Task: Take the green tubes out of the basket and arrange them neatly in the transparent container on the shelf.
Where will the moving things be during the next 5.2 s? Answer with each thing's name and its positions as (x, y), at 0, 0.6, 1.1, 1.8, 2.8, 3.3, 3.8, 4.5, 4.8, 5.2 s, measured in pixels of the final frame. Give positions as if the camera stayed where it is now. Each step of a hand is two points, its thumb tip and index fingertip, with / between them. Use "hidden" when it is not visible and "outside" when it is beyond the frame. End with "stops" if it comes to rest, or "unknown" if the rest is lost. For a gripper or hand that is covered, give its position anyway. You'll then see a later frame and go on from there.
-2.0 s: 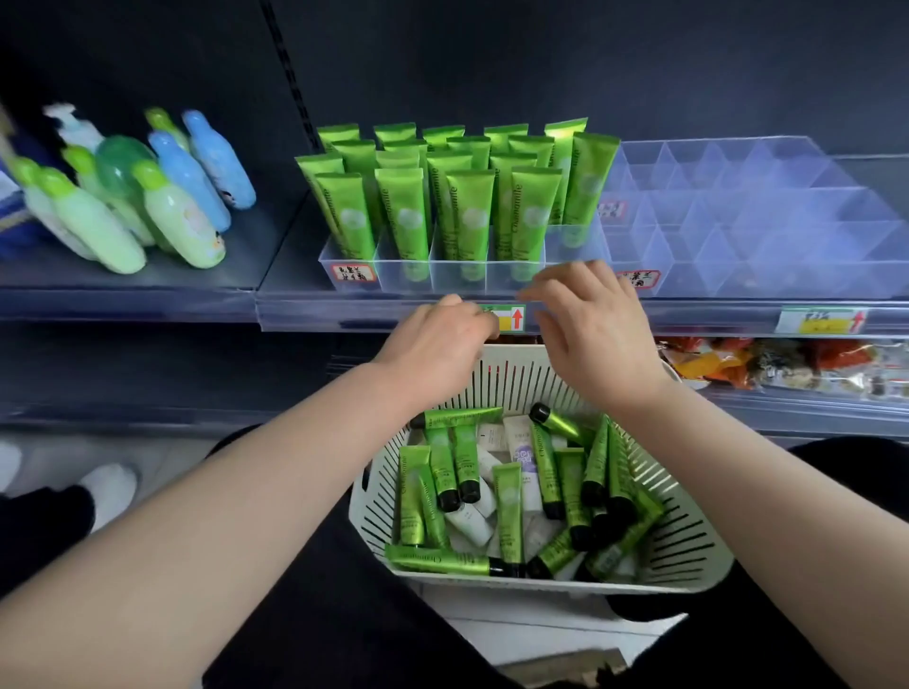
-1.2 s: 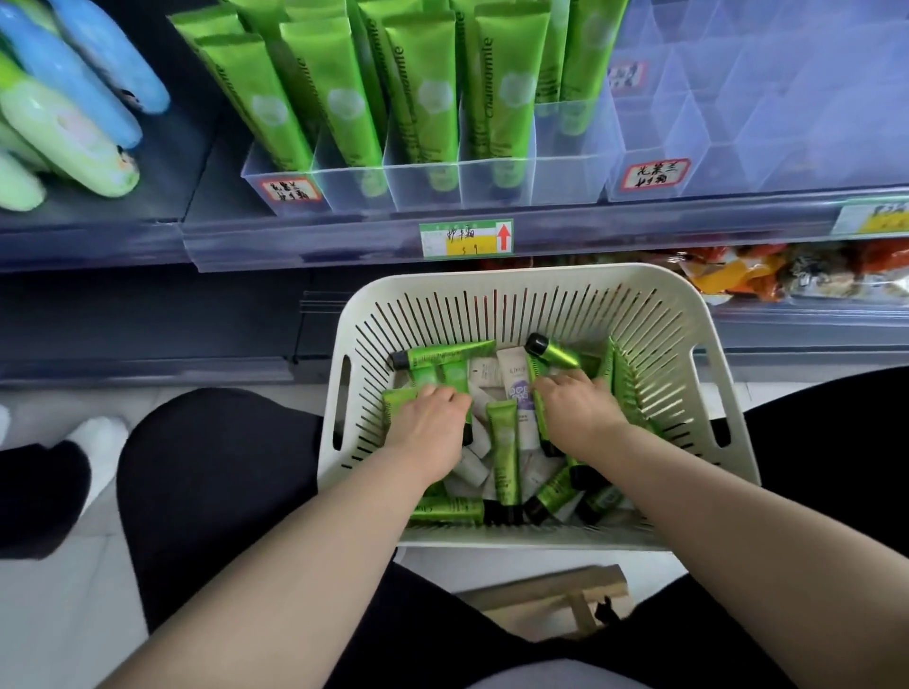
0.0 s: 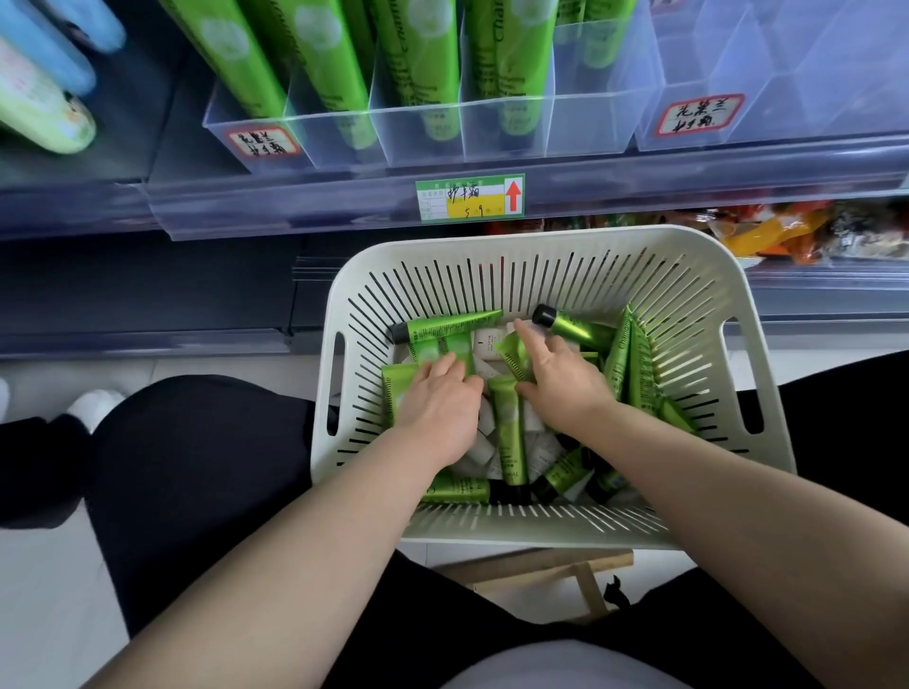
green tube with black cap: (460, 355) (478, 426) (463, 417) outside outside stops
green tube with black cap: (517, 359) (554, 389) (559, 387) (812, 134) outside outside outside stops
left hand: (465, 400)/(474, 372) (466, 388)/(499, 350) (473, 384)/(475, 362) outside outside (468, 88)/(526, 63) (480, 116)/(524, 86) (396, 201)/(357, 81) (398, 194)/(348, 81) (390, 187)/(338, 80)
right hand: (516, 383)/(519, 313) (543, 347)/(544, 332) (550, 340)/(543, 323) (796, 60)/(779, 16) outside outside outside (549, 194)/(582, 67) (559, 195)/(575, 97) (539, 177)/(541, 98)

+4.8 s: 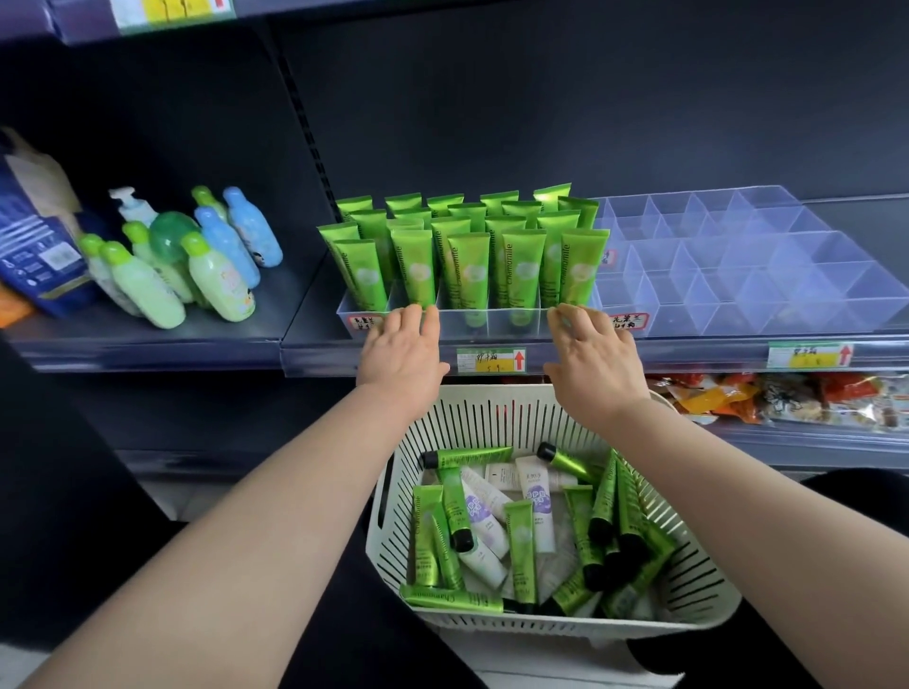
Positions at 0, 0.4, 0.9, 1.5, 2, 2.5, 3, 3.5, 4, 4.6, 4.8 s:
transparent divided container: (469, 310) (469, 310) (463, 303) (463, 301) (437, 297) (434, 298) (434, 298) (428, 294) (424, 292) (422, 286) (422, 276)
left hand: (449, 354)/(428, 295) (444, 350)/(422, 294) (399, 317)/(410, 311) (378, 334)/(397, 323) (360, 331)/(374, 317) (383, 334)/(390, 304) (398, 345)/(409, 313) (393, 340)/(404, 307) (401, 333)/(395, 306) (405, 321)/(395, 299) (408, 310)/(397, 288)
right hand: (548, 360)/(554, 310) (536, 349)/(535, 309) (575, 318)/(553, 309) (573, 336)/(557, 332) (545, 322)/(525, 316) (530, 334)/(515, 300) (509, 333)/(505, 302) (498, 332)/(495, 302) (492, 336)/(491, 299) (463, 342)/(475, 288) (459, 326)/(476, 272)

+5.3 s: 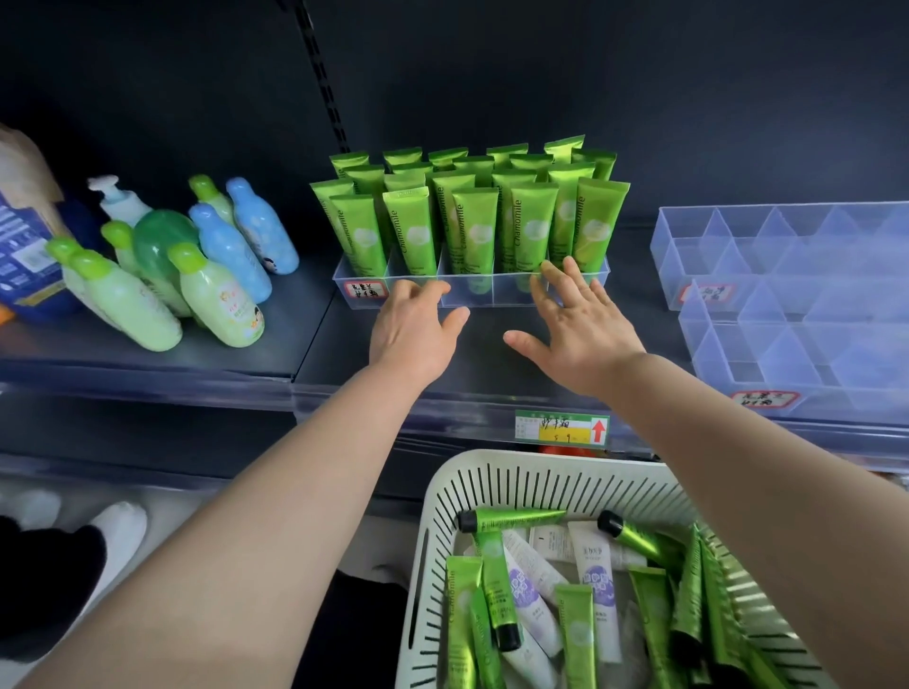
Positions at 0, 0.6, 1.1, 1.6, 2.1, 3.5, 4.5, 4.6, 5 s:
green tube with black cap: (497, 588) (497, 588) (497, 588) (497, 588) (497, 588) hidden (495, 558) (507, 575) (531, 629)
green tube with black cap: (577, 636) (577, 636) (577, 636) (577, 636) (577, 636) (577, 636) (611, 625) (617, 624) (619, 636)
transparent divided container: (472, 274) (470, 254) stops
transparent divided container: (812, 348) (812, 348) (812, 348) outside (705, 346) (505, 344) stops
left hand: (461, 304)/(443, 282) (460, 290)/(445, 262) (597, 315)/(591, 275) (787, 399)/(756, 374) (563, 375)/(540, 366) (538, 588)/(545, 559) (520, 633)/(514, 608) (537, 644)/(524, 641) (520, 621)/(527, 568)
right hand: (509, 328)/(537, 269) (508, 301)/(537, 249) (701, 336)/(709, 279) (901, 427)/(879, 382) (680, 407)/(648, 355) (631, 599)/(596, 560) (611, 599)/(600, 574) (620, 597)/(607, 570) (623, 604)/(611, 574)

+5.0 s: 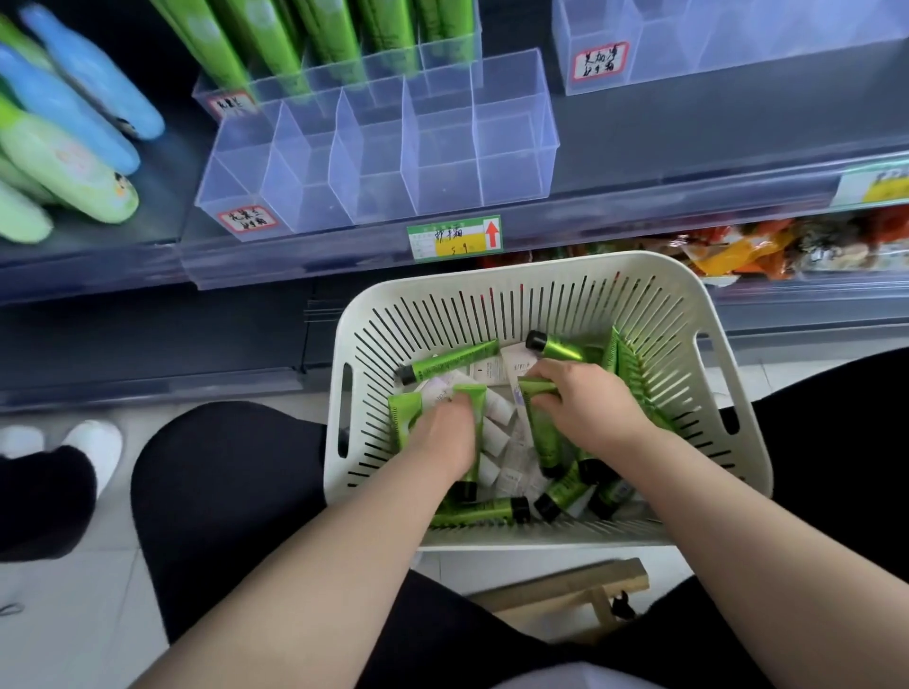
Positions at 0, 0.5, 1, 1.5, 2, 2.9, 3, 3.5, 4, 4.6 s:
green tube with black cap: (469, 438) (471, 387) (421, 61) outside (484, 45) stops
green tube with black cap: (543, 426) (535, 409) (549, 201) (620, 30) outside (520, 46) (519, 48) (525, 57) stops
green tube with black cap: (426, 479) (426, 479) (426, 479) (426, 479) (426, 479) (426, 479) (426, 479) (426, 479) (449, 430) (473, 378)
green tube with black cap: (603, 392) (603, 392) (603, 392) (603, 392) (603, 392) (603, 392) (603, 392) (603, 392) (560, 399) (505, 435)
left hand: (454, 430)/(460, 390) (477, 392)/(472, 383) (402, 10)/outside outside outside (420, 86)/(437, 36) (413, 110)/(440, 60) (461, 375)/(489, 354) (461, 423)/(482, 411) (446, 423)/(463, 401)
right hand: (534, 393)/(526, 373) (533, 373)/(520, 348) (566, 143)/(551, 101) outside outside outside (546, 4)/outside (586, 342)/(560, 316) (557, 431)/(557, 401) (530, 439)/(527, 405)

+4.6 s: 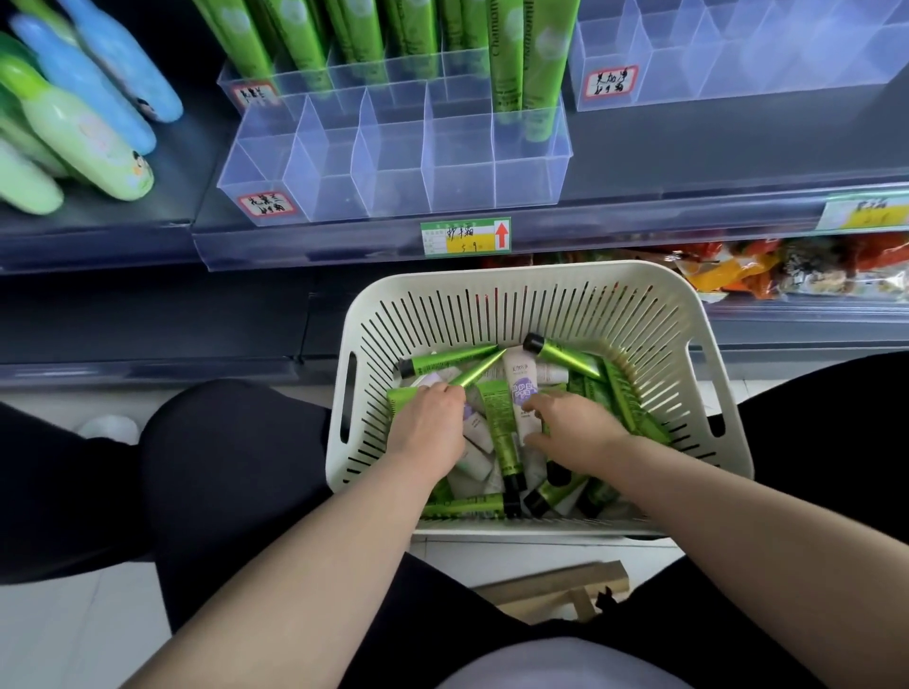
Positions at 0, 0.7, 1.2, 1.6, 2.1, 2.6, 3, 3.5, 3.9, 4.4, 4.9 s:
green tube with black cap: (476, 371) (465, 370) (468, 372) (470, 372) (498, 373) (502, 411) (504, 394) (463, 125) outside (450, 35) (441, 49)
green tube with black cap: (501, 430) (478, 403) (488, 449) (486, 415) (553, 395) (552, 389) (553, 372) (549, 231) (551, 50) (555, 42) outside
left hand: (445, 415)/(462, 395) (439, 397)/(448, 358) (440, 389)/(439, 352) (438, 391)/(445, 356) (468, 402)/(477, 379) (494, 402)/(473, 371) (516, 375)/(497, 354) (442, 78)/(426, 31) outside outside (344, 77)/(391, 52)
right hand: (526, 434)/(523, 403) (491, 435)/(493, 383) (486, 445)/(488, 420) (501, 443)/(508, 430) (536, 379)/(556, 373) (542, 367)/(554, 341) (550, 351)/(549, 331) (572, 184)/(554, 154) outside outside outside

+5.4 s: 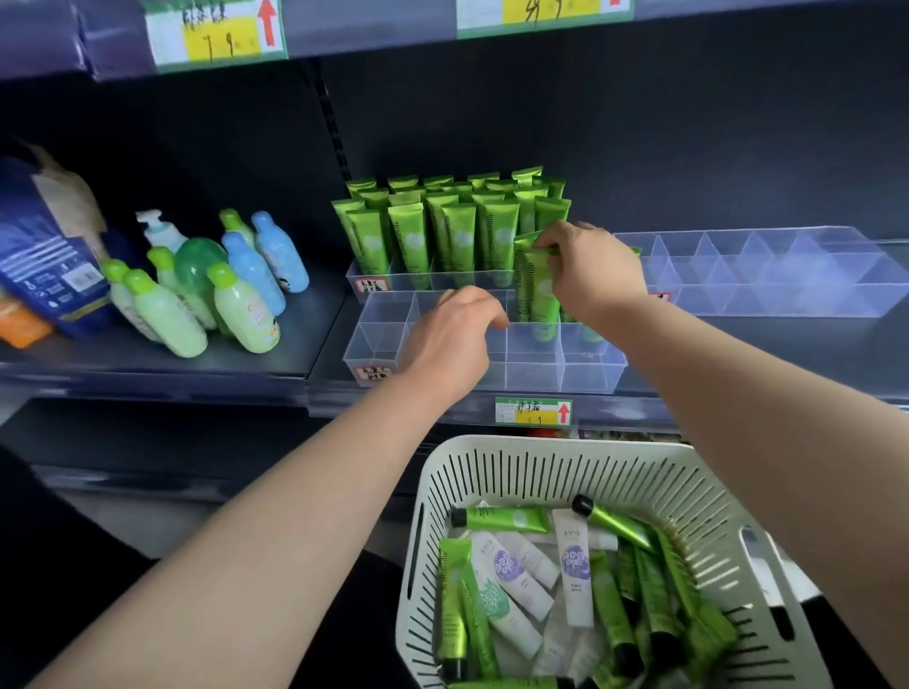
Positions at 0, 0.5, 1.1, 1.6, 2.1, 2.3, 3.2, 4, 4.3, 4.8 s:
green tube with black cap: (479, 625) (479, 625) (479, 625) (479, 625) (479, 625) (501, 661) (542, 525) (486, 274) (475, 273) (465, 277)
green tube with black cap: (614, 614) (614, 614) (614, 614) (615, 613) (619, 630) (603, 591) (603, 543) (590, 336) (568, 321) (488, 261)
left hand: (461, 326)/(499, 315) (495, 365)/(528, 364) (519, 563)/(534, 556) (511, 578)/(533, 559) (502, 570)/(518, 542) (489, 572)/(490, 539) (519, 480)/(520, 454) (474, 244)/(482, 227) (463, 250)/(465, 212) (442, 325)/(459, 316)
right hand: (567, 259)/(539, 238) (596, 335)/(566, 316) (621, 567)/(596, 543) (610, 644)/(612, 545) (588, 587)/(592, 551) (579, 558)/(577, 533) (584, 502)/(572, 477) (577, 298)/(564, 279) (562, 283)/(554, 264) (491, 218)/(485, 196)

